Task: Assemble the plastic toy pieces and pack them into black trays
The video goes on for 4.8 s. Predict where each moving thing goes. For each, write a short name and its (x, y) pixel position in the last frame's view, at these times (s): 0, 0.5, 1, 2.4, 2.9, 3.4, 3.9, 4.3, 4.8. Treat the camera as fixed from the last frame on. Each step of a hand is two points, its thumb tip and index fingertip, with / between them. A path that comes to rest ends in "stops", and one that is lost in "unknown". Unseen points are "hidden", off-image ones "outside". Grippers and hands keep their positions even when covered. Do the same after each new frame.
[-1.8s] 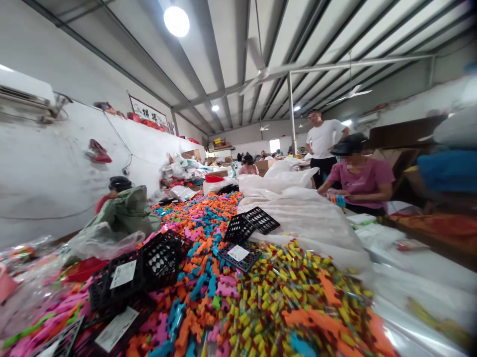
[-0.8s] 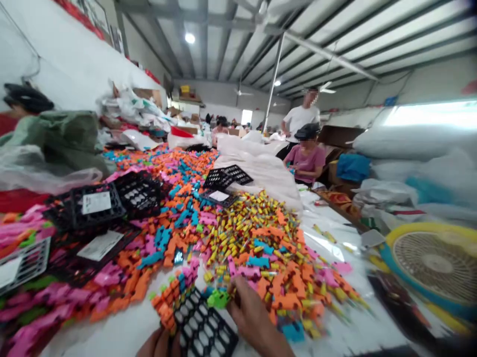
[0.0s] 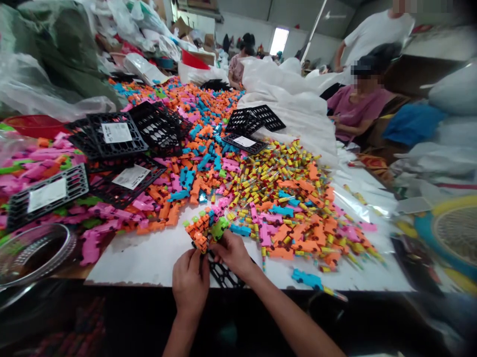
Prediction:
black perforated tray: (222, 268) (224, 265) (229, 252) (226, 268) (224, 268) (229, 259) (224, 262) stops
green plastic toy: (220, 228) (206, 233) (207, 241) (207, 241) (207, 241) (207, 241) (207, 241) hidden hidden
blue plastic toy: (241, 230) (241, 230) (241, 230) (216, 236) (215, 239) (210, 236) (210, 236) (210, 236) hidden
pink plastic toy: (254, 215) (254, 215) (254, 215) (254, 215) (254, 215) (255, 213) (247, 204) (231, 224) (228, 217)
left hand: (204, 258)/(201, 250) (204, 253)/(201, 249) (209, 253)/(202, 250) (206, 259)/(204, 253) (205, 260)/(205, 254) (206, 257)/(203, 256) (196, 271)/(191, 262) (222, 206)/(214, 187) (239, 214)/(234, 200)
right hand: (209, 245)/(212, 243) (209, 246)/(209, 246) (264, 250)/(258, 242) (215, 251)/(212, 253) (217, 250)/(210, 247) (254, 222)/(258, 223) (251, 217)/(252, 220) (220, 241)/(223, 237) (215, 246)/(210, 241)

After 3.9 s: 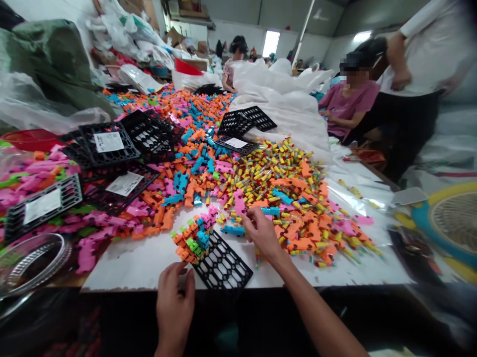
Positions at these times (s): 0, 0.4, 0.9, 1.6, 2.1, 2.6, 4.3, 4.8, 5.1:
pink plastic toy: (240, 204) (226, 226) (223, 219) hidden hidden hidden hidden hidden hidden
pink plastic toy: (260, 232) (260, 232) (260, 232) (251, 219) (225, 222) (223, 232) hidden hidden hidden
left hand: (190, 273)/(186, 265) (210, 208)/(204, 189) (229, 215)/(226, 201) stops
right hand: (244, 217)/(245, 220) (214, 242)/(217, 239) (210, 248)/(205, 243) (245, 231)/(250, 233) (219, 238)/(220, 231) (221, 241)/(221, 241) (220, 238)/(217, 229) (220, 241)/(212, 233) (262, 256)/(265, 228)

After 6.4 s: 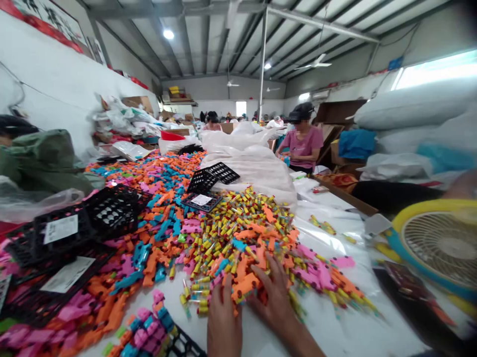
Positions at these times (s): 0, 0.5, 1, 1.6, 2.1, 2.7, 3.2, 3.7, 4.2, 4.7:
heap of orange and yellow toy pieces: (250, 264) (228, 230) (234, 233) (237, 251) (232, 258) stops
orange plastic toy: hidden hidden hidden hidden hidden (232, 249) outside outside outside hidden
orange plastic toy: hidden hidden hidden hidden hidden hidden hidden (211, 315) (211, 315) (182, 336)
left hand: (230, 300)/(229, 275) (212, 241)/(204, 233) (208, 255)/(204, 247) (175, 318)/(177, 282) (169, 312)/(177, 293) (163, 303)/(158, 272) (161, 309)/(167, 284) (164, 310)/(166, 286) (160, 304)/(164, 284) (165, 317)/(162, 285)
right hand: (248, 293)/(253, 265) (224, 251)/(228, 227) (225, 212)/(223, 201) (243, 213)/(237, 204) (208, 244)/(206, 245) (232, 267)/(236, 266) outside outside (223, 270)/(221, 269) outside

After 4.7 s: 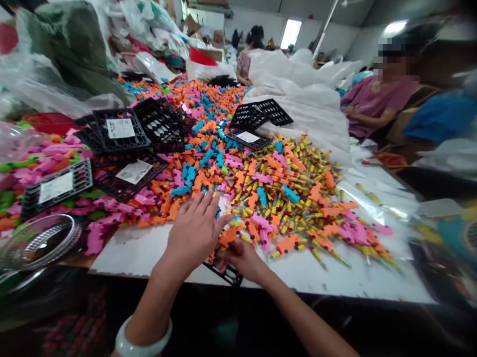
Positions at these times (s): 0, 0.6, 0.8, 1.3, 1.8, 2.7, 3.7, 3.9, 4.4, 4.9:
pink plastic toy: (262, 222) (262, 222) (258, 218) (251, 208) (224, 237) hidden hidden hidden hidden hidden
blue plastic toy: (262, 196) (262, 196) (262, 196) (262, 196) (262, 196) (262, 196) (262, 196) (262, 196) (254, 196) (236, 216)
right hand: (216, 252)/(219, 247) (225, 243)/(214, 242) (248, 213)/(244, 213) (242, 226)/(241, 224) (219, 250)/(217, 250) (238, 214)/(239, 214) (219, 247)/(216, 247) (228, 235)/(222, 235) (258, 192)/(254, 192) (224, 239)/(225, 235)

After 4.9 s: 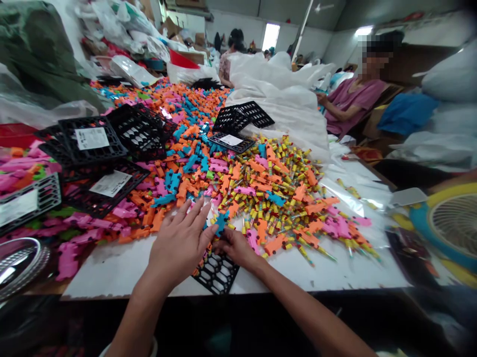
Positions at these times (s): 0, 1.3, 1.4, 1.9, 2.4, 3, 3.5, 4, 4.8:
blue plastic toy: (276, 198) (275, 199) (271, 201) (231, 221) (218, 232) hidden hidden hidden hidden
orange plastic toy: hidden hidden hidden hidden hidden (312, 215) (223, 253) (209, 262) (211, 264)
left hand: (216, 228)/(210, 204) (211, 226)/(215, 207) (211, 225)/(213, 205) (217, 224)/(217, 204) (220, 226)/(223, 209) (216, 219)/(216, 206) (218, 215)/(219, 202) stops
right hand: (212, 246)/(213, 242) (286, 203)/(282, 198) (282, 202)/(278, 199) (217, 236)/(220, 232) (214, 244)/(211, 241) (296, 209)/(301, 217) (215, 272)/(217, 268) (212, 274)/(208, 271) (258, 216)/(254, 218)

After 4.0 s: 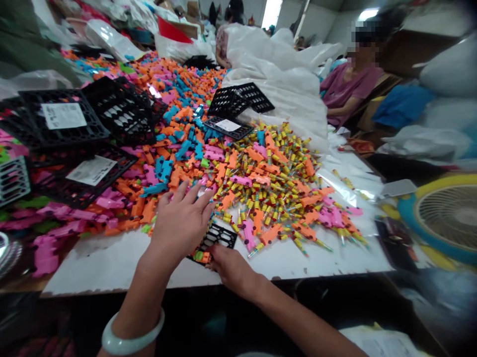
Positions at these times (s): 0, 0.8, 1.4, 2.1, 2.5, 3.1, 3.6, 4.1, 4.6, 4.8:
pink plastic toy: (249, 233) (246, 229) (225, 232) (218, 241) (211, 247) stops
orange plastic toy: hidden hidden (263, 223) (263, 223) (256, 218) (246, 211) (214, 237) stops
left hand: (213, 207)/(214, 192) (212, 206)/(213, 191) (212, 207)/(214, 192) (212, 207)/(214, 193) (211, 207)/(214, 192) (213, 207)/(214, 192) (213, 207)/(214, 192) (212, 206)/(214, 191) (221, 207)/(218, 195) (224, 209)/(219, 196)
right hand: (208, 267)/(203, 264) (256, 209)/(251, 210) (212, 253)/(213, 248) (214, 257)/(211, 259) (249, 217)/(237, 214) (236, 232)/(237, 226) (217, 251)/(213, 251) (261, 255)/(256, 257) (254, 241)/(263, 245) (266, 248)/(270, 253)

